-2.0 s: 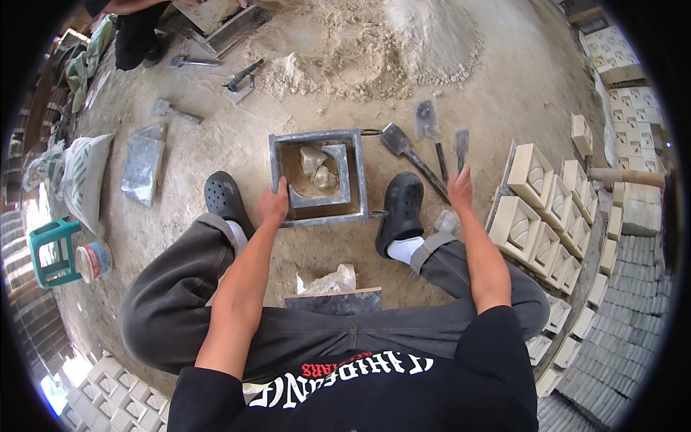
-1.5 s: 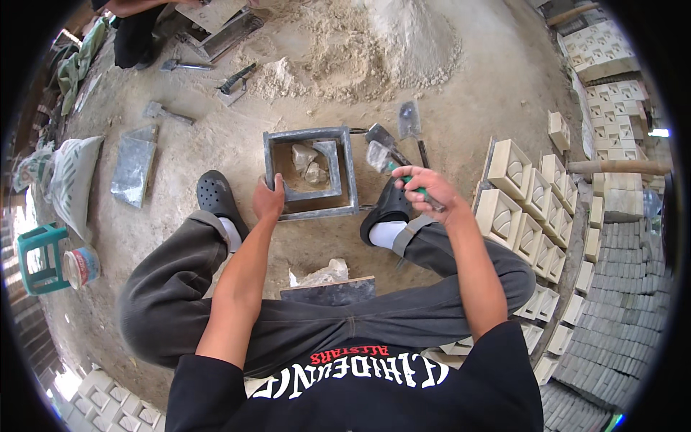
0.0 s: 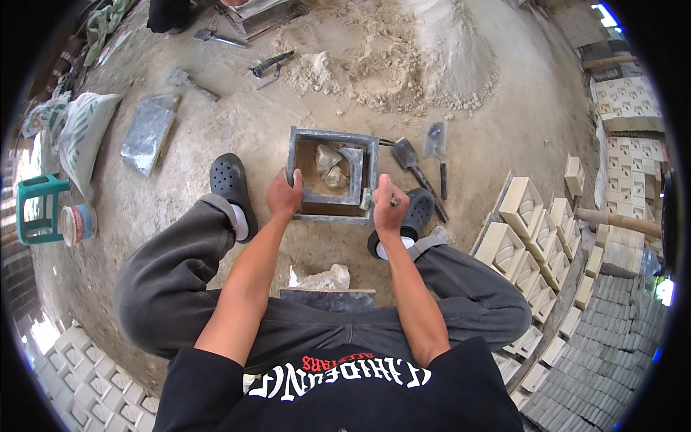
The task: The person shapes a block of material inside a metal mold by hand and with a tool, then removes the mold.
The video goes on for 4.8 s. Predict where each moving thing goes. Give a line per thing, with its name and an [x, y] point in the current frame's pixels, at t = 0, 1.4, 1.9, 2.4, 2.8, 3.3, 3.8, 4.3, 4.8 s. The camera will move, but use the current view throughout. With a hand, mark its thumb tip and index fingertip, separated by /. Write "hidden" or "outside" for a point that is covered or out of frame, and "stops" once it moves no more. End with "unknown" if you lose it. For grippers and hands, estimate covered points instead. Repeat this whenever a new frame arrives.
green-handled brush: [376, 199] [372, 209] [380, 170] [377, 152] [374, 143] [379, 146] [378, 154] [377, 171] [374, 178]
right hand: [388, 180]/[382, 201] [372, 186]/[372, 203] [382, 145]/[380, 165] [381, 126]/[380, 145] [376, 119]/[376, 140] [385, 123]/[385, 145] [388, 134]/[385, 154] [378, 146]/[380, 167] [381, 155]/[380, 176]

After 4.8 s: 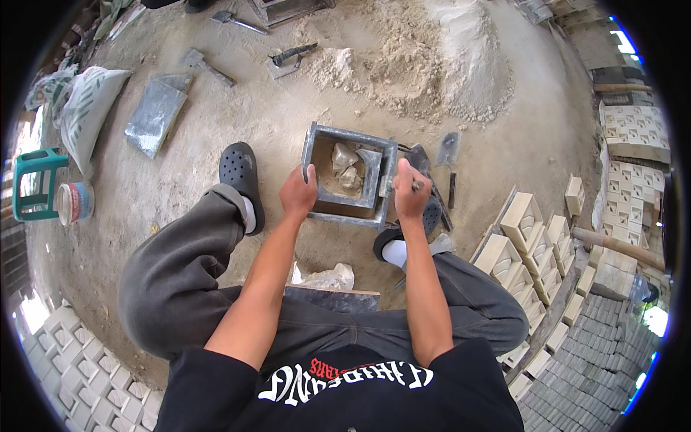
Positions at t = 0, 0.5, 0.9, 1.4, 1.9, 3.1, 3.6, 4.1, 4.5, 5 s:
green-handled brush: [394, 185] [393, 194] [393, 182] [374, 171] [374, 169] [359, 151] [361, 150] [376, 166] [377, 169] [381, 169]
right hand: [404, 163]/[399, 183] [402, 175]/[397, 194] [448, 191]/[419, 196] [386, 160]/[382, 177] [378, 153]/[382, 174] [365, 137]/[366, 156] [375, 136]/[372, 153] [397, 152]/[386, 170] [402, 159]/[393, 179] [385, 160]/[382, 180]

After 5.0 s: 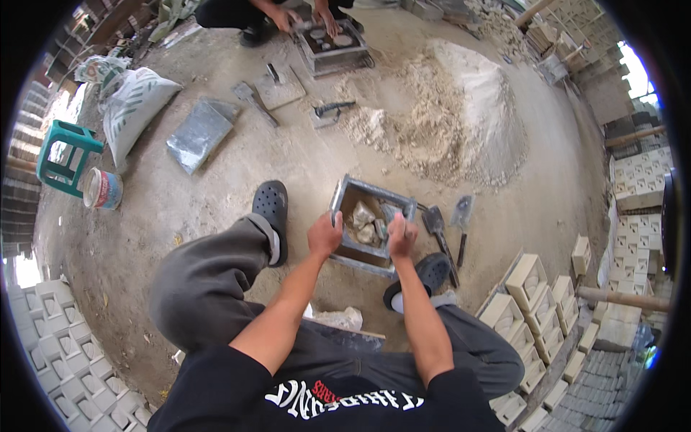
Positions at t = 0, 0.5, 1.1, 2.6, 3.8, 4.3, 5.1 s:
green-handled brush: [394, 221] [391, 223] [390, 235] [380, 204] [384, 195] [384, 194] [365, 190]
right hand: [399, 214]/[394, 232] [402, 203]/[393, 222] [408, 217]/[394, 234] [381, 185]/[384, 204] [411, 172]/[410, 197] [403, 168]/[402, 193] [375, 169]/[376, 190]

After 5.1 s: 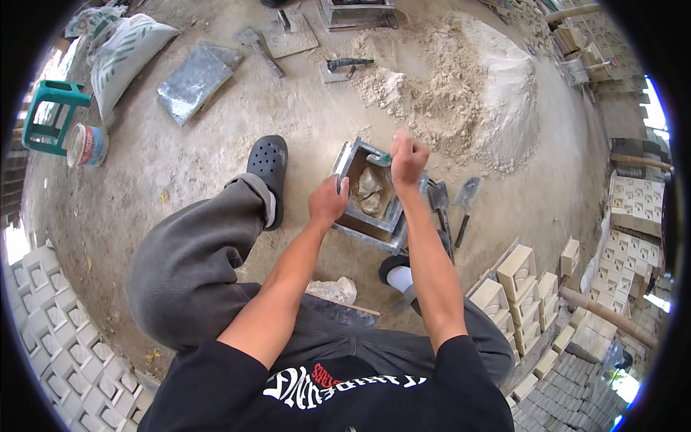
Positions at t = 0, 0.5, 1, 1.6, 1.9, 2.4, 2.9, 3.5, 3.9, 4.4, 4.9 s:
green-handled brush: [388, 160] [387, 161] [382, 161] [380, 160] [378, 162] [374, 164] [368, 161] [375, 170] [370, 176] [373, 187] [377, 191]
right hand: [402, 139]/[399, 162] [395, 144]/[393, 163] [397, 148]/[398, 169] [391, 150]/[393, 169] [392, 150]/[393, 169] [395, 150]/[396, 171] [389, 139]/[392, 167] [392, 145]/[391, 170] [385, 157]/[386, 182] [381, 173]/[380, 196] [393, 175]/[391, 201]

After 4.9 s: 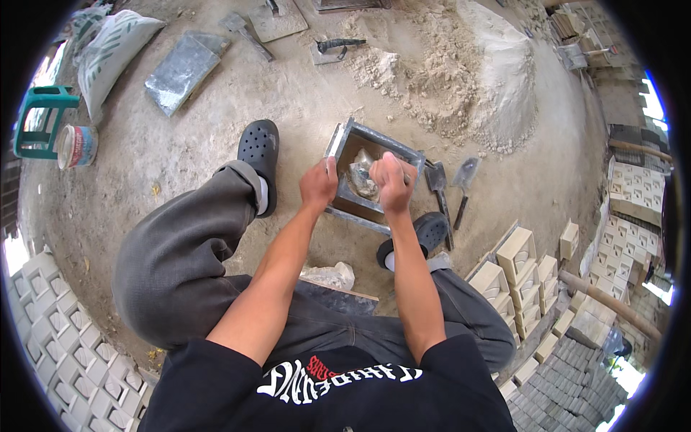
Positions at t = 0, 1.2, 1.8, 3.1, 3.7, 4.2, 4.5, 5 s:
green-handled brush: [371, 172] [365, 153] [355, 172] [344, 210] [362, 225] [379, 226] [382, 228] [388, 224]
left hand: [331, 157]/[331, 164] [321, 157]/[326, 161] [340, 154]/[330, 169] [343, 150]/[329, 159] [334, 158]/[328, 169] stops
right hand: [387, 155]/[386, 182] [390, 129]/[381, 157] [364, 151]/[354, 175] [328, 204]/[333, 218] [354, 220]/[359, 235] [384, 219]/[383, 237] [394, 221]/[389, 239] [403, 217]/[397, 237]

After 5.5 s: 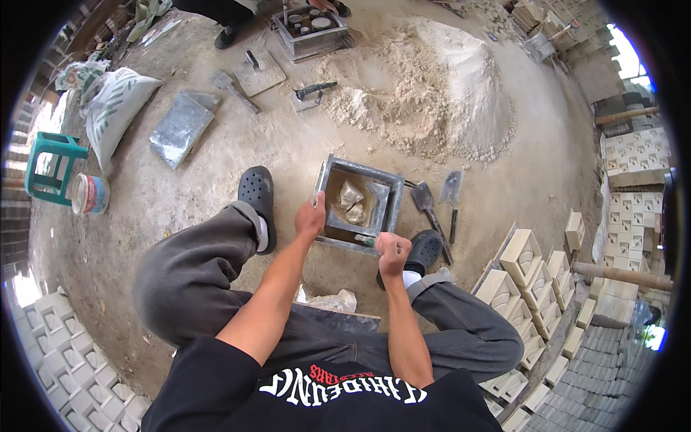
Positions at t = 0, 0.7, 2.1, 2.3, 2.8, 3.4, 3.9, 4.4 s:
green-handled brush: [375, 242] [383, 246] [360, 242] [351, 240] [339, 238] [338, 232] [337, 238] [334, 231]
right hand: [387, 235]/[386, 253] [399, 238]/[397, 258] [367, 234]/[367, 251] [351, 237]/[352, 253] [343, 231]/[344, 246] [341, 222]/[343, 241] [341, 231]/[344, 246] [342, 217]/[341, 237]

